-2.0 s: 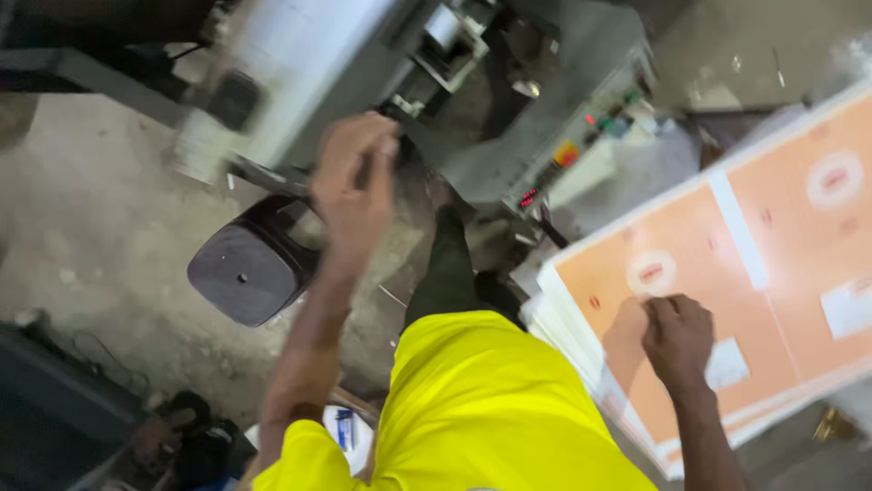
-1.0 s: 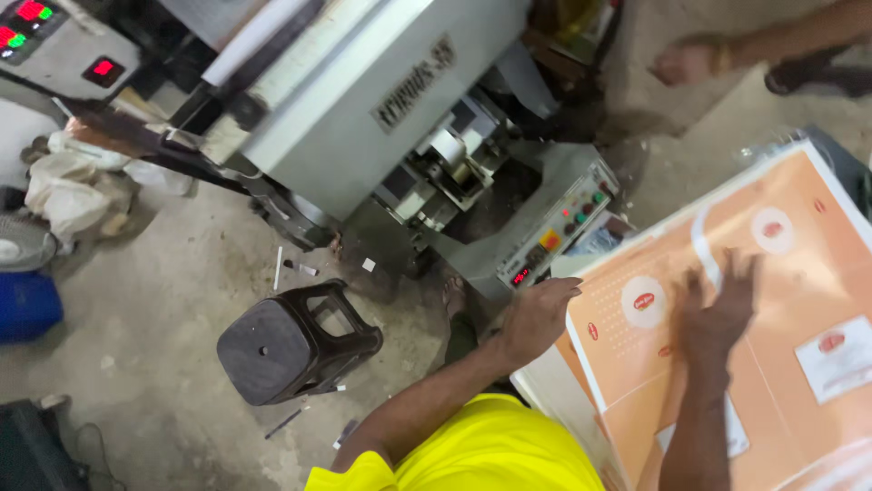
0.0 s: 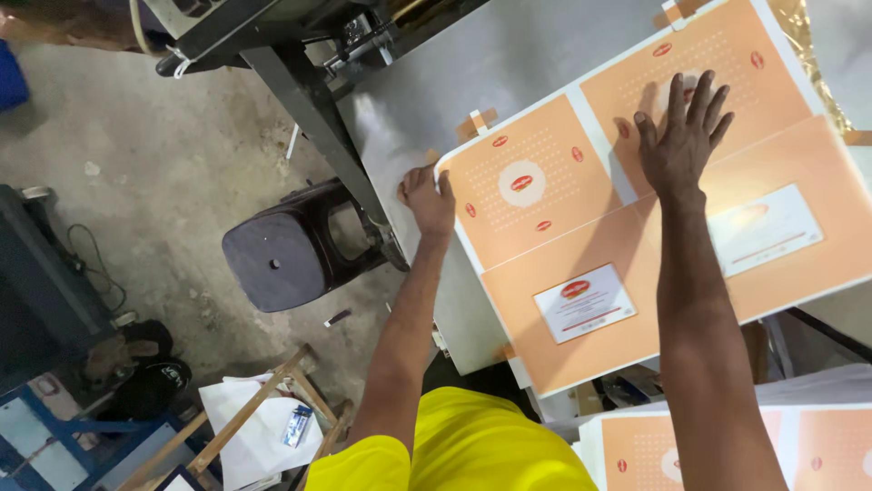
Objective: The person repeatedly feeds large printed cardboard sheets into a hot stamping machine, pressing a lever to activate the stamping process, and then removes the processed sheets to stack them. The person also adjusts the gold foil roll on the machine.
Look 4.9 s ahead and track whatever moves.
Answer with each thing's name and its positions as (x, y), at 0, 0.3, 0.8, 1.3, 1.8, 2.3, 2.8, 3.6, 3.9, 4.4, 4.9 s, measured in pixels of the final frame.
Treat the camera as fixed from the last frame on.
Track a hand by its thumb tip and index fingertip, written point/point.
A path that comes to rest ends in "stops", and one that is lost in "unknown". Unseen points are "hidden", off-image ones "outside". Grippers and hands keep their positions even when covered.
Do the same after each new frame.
orange printed cardboard sheet: (646, 202) (627, 169) (639, 181) (663, 207) (746, 294) (746, 294) hidden hidden hidden hidden hidden
orange printed cardboard sheet: (770, 457) (770, 457) (770, 457) (770, 457) outside (763, 302) (640, 208) hidden hidden hidden (571, 111)
orange printed cardboard sheet: hidden hidden hidden hidden hidden (763, 468) (763, 468) (763, 468) (763, 468) outside outside
left hand: (450, 168)/(441, 157) (414, 120)/(408, 114) (623, 378)/(631, 355) (623, 454)/(633, 446) outside (526, 189)/(521, 184) (446, 163)/(439, 155) (612, 419)/(627, 386) (600, 440)/(622, 421) (620, 467)/(623, 459) (603, 344)/(603, 324)
right hand: (628, 102)/(679, 56) (670, 216)/(721, 181) (665, 461)/(669, 459) (695, 467)/(695, 463) outside (804, 177)/outside (619, 127)/(667, 79) (656, 478)/(660, 480) (686, 473)/(686, 471) (687, 473)/(690, 470) outside

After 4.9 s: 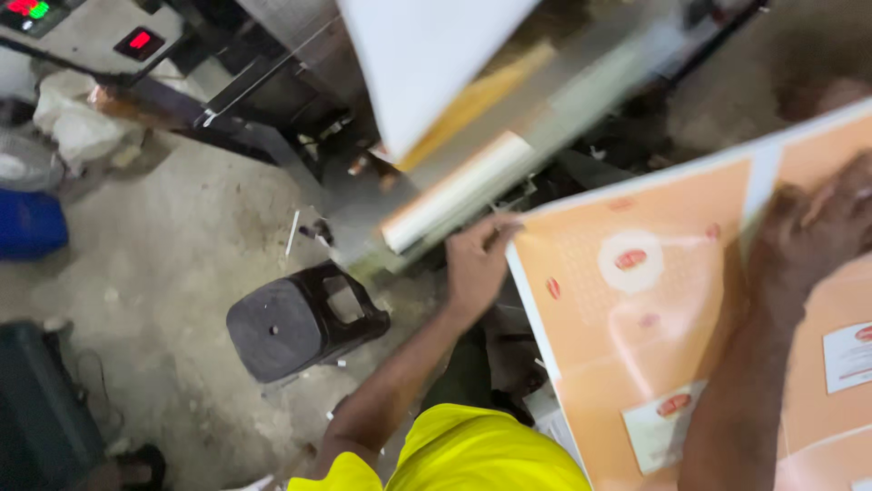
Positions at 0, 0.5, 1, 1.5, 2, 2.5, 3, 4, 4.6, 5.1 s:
orange printed cardboard sheet: (743, 348) (535, 154) (426, 38) (426, 38) (426, 38) (426, 38) (426, 38) hidden hidden hidden
orange printed cardboard sheet: hidden (775, 433) (775, 433) (775, 433) (775, 433) (808, 434) (628, 219) (447, 146) stops
orange printed cardboard sheet: hidden hidden hidden hidden hidden hidden (774, 454) (774, 454) (774, 454) (804, 484)
left hand: (513, 230)/(512, 220) (417, 199)/(412, 194) (366, 146)/(357, 136) (582, 362)/(581, 321) (601, 407)/(606, 400) (631, 330)/(631, 312) (449, 191)/(444, 189) (440, 206)/(443, 199) (579, 392)/(586, 374) (629, 379)/(637, 375)
right hand: (780, 194)/(847, 168) (524, 128)/(544, 96) (611, 218)/(619, 203) (666, 446)/(669, 447) (682, 425)/(684, 425) (865, 302)/outside (583, 133)/(615, 103) (666, 411)/(665, 410) (670, 406)/(671, 407) (798, 347)/(870, 338)

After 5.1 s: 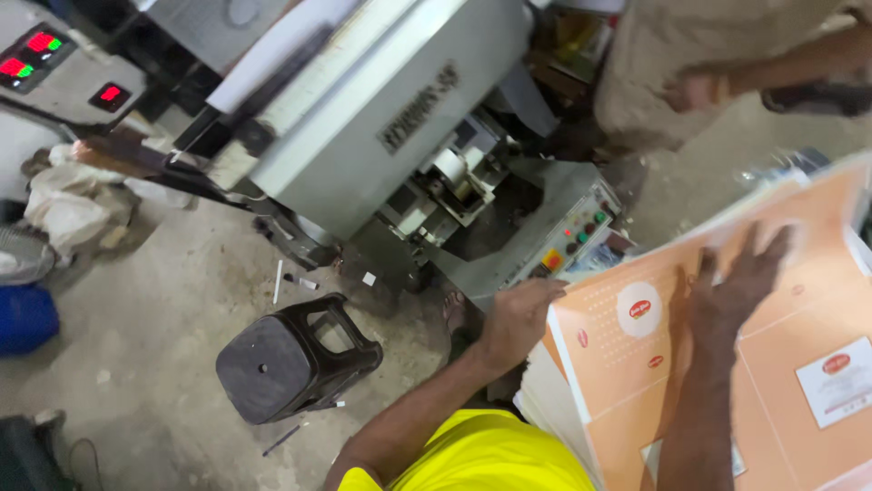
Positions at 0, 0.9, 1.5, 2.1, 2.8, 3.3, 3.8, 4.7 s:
orange printed cardboard sheet: (743, 368) (483, 171) (430, 121) (430, 121) (430, 121) (430, 121) hidden hidden
orange printed cardboard sheet: hidden (729, 354) (729, 354) (729, 354) (729, 334) (592, 196) (496, 188) hidden
left hand: (555, 295)/(561, 290) (368, 215)/(361, 210) (331, 170)/(328, 160) (542, 346)/(544, 321) (525, 261)/(526, 250) (404, 190)/(402, 191) (359, 208)/(353, 205) (555, 353)/(549, 312)
right hand: (704, 247)/(757, 223) (444, 135)/(457, 106) (604, 285)/(603, 284) (628, 348)/(631, 348) (721, 208)/(791, 182) (520, 104)/(539, 74) (447, 139)/(453, 106) (633, 354)/(633, 352)

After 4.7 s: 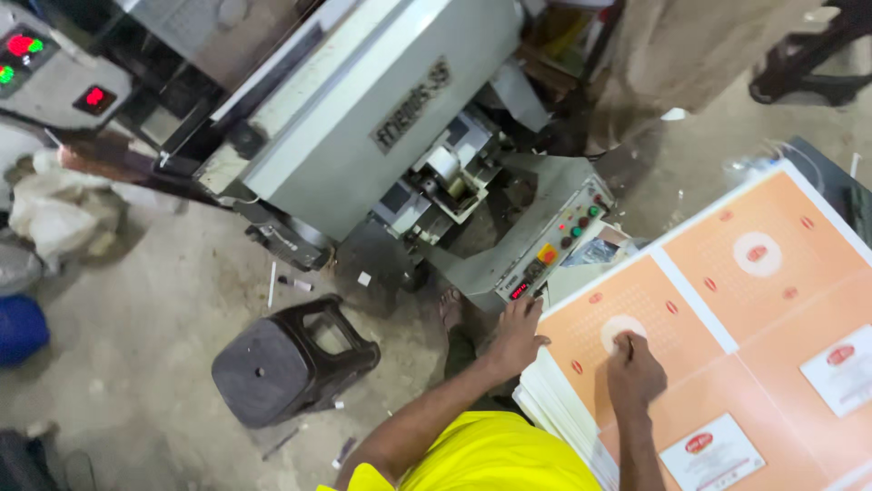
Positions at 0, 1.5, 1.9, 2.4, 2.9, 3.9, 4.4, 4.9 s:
orange printed cardboard sheet: (733, 352) (517, 178) (450, 164) (364, 135) (364, 135) (364, 135) hidden hidden
orange printed cardboard sheet: hidden (638, 267) (638, 267) (638, 267) (638, 267) (565, 174) (417, 113) (254, 61)
left hand: (548, 342)/(541, 302) (379, 207)/(378, 205) (347, 205)/(341, 204) (354, 187)/(354, 179) (545, 352)/(542, 318) (406, 181)/(405, 175) (366, 207)/(361, 204) (308, 173)/(301, 182)
right hand: (623, 339)/(623, 338) (467, 134)/(483, 106) (444, 146)/(448, 110) (632, 320)/(632, 321) (642, 347)/(644, 350) (597, 75)/(641, 30) (446, 127)/(461, 99) (536, 182)/(541, 163)

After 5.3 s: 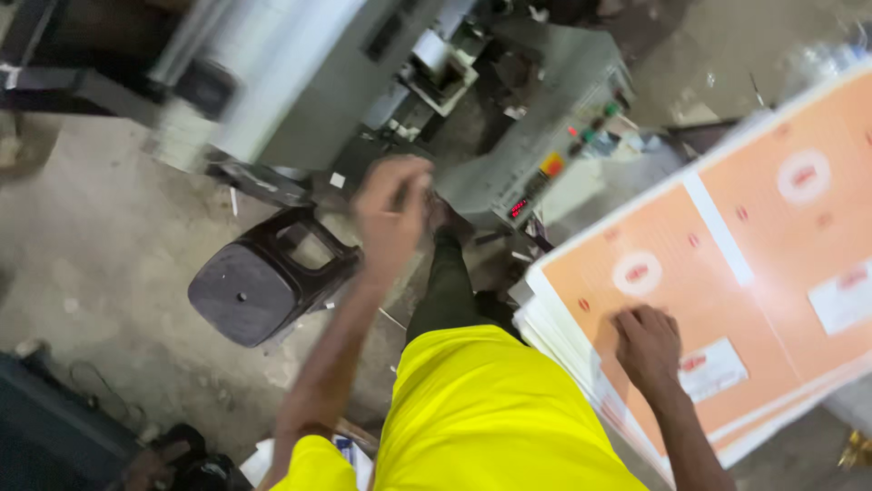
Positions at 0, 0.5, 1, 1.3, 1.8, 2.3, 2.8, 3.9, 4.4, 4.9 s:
orange printed cardboard sheet: (749, 284) (749, 284) (755, 295) (721, 199) (430, 22) outside outside outside outside hidden
orange printed cardboard sheet: hidden hidden hidden hidden (734, 250) (734, 250) (734, 250) (731, 195) (570, 96) (491, 75)
left hand: (420, 181)/(422, 169) (551, 271)/(552, 242) (595, 287)/(605, 276) (449, 139)/(446, 124) (334, 116)/(325, 113) (250, 80)/(238, 69) (514, 241)/(505, 202) (489, 159)/(491, 138) (352, 113)/(349, 107) (290, 105)/(282, 103)
right hand: (621, 324)/(620, 323) (647, 259)/(648, 260) (721, 211)/(761, 197) outside outside (509, 76)/(513, 44) (620, 283)/(622, 285) (814, 41)/outside outside (421, 32)/outside

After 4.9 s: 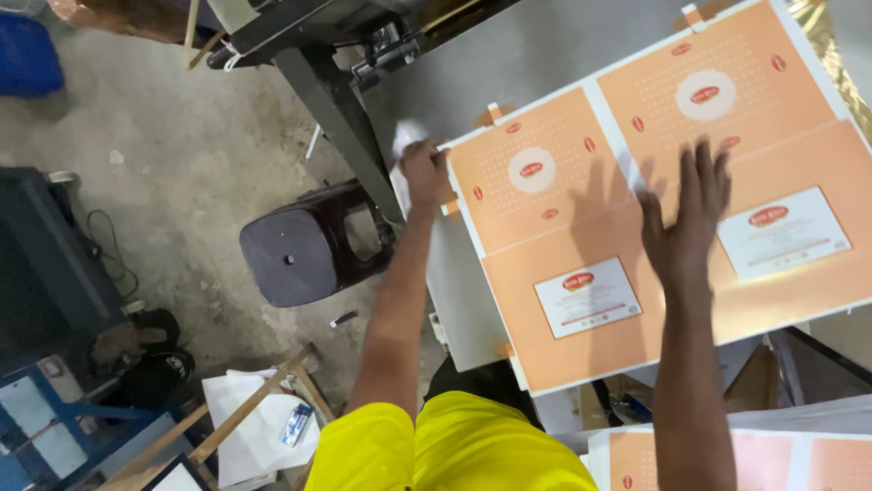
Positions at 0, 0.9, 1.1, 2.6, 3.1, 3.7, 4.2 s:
orange printed cardboard sheet: (783, 464) (783, 464) (783, 464) (655, 217) (661, 148) hidden hidden
left hand: (449, 145)/(442, 139) (620, 438)/(639, 422) (629, 456)/(640, 450) (466, 165)/(462, 156) (504, 208)/(509, 198) (615, 450)/(634, 440) outside/(663, 479)
right hand: (640, 188)/(687, 140) (708, 473)/(709, 469) (707, 474)/(707, 470) (630, 134)/(680, 86) (718, 458)/(721, 453) (697, 469)/(698, 464) outside

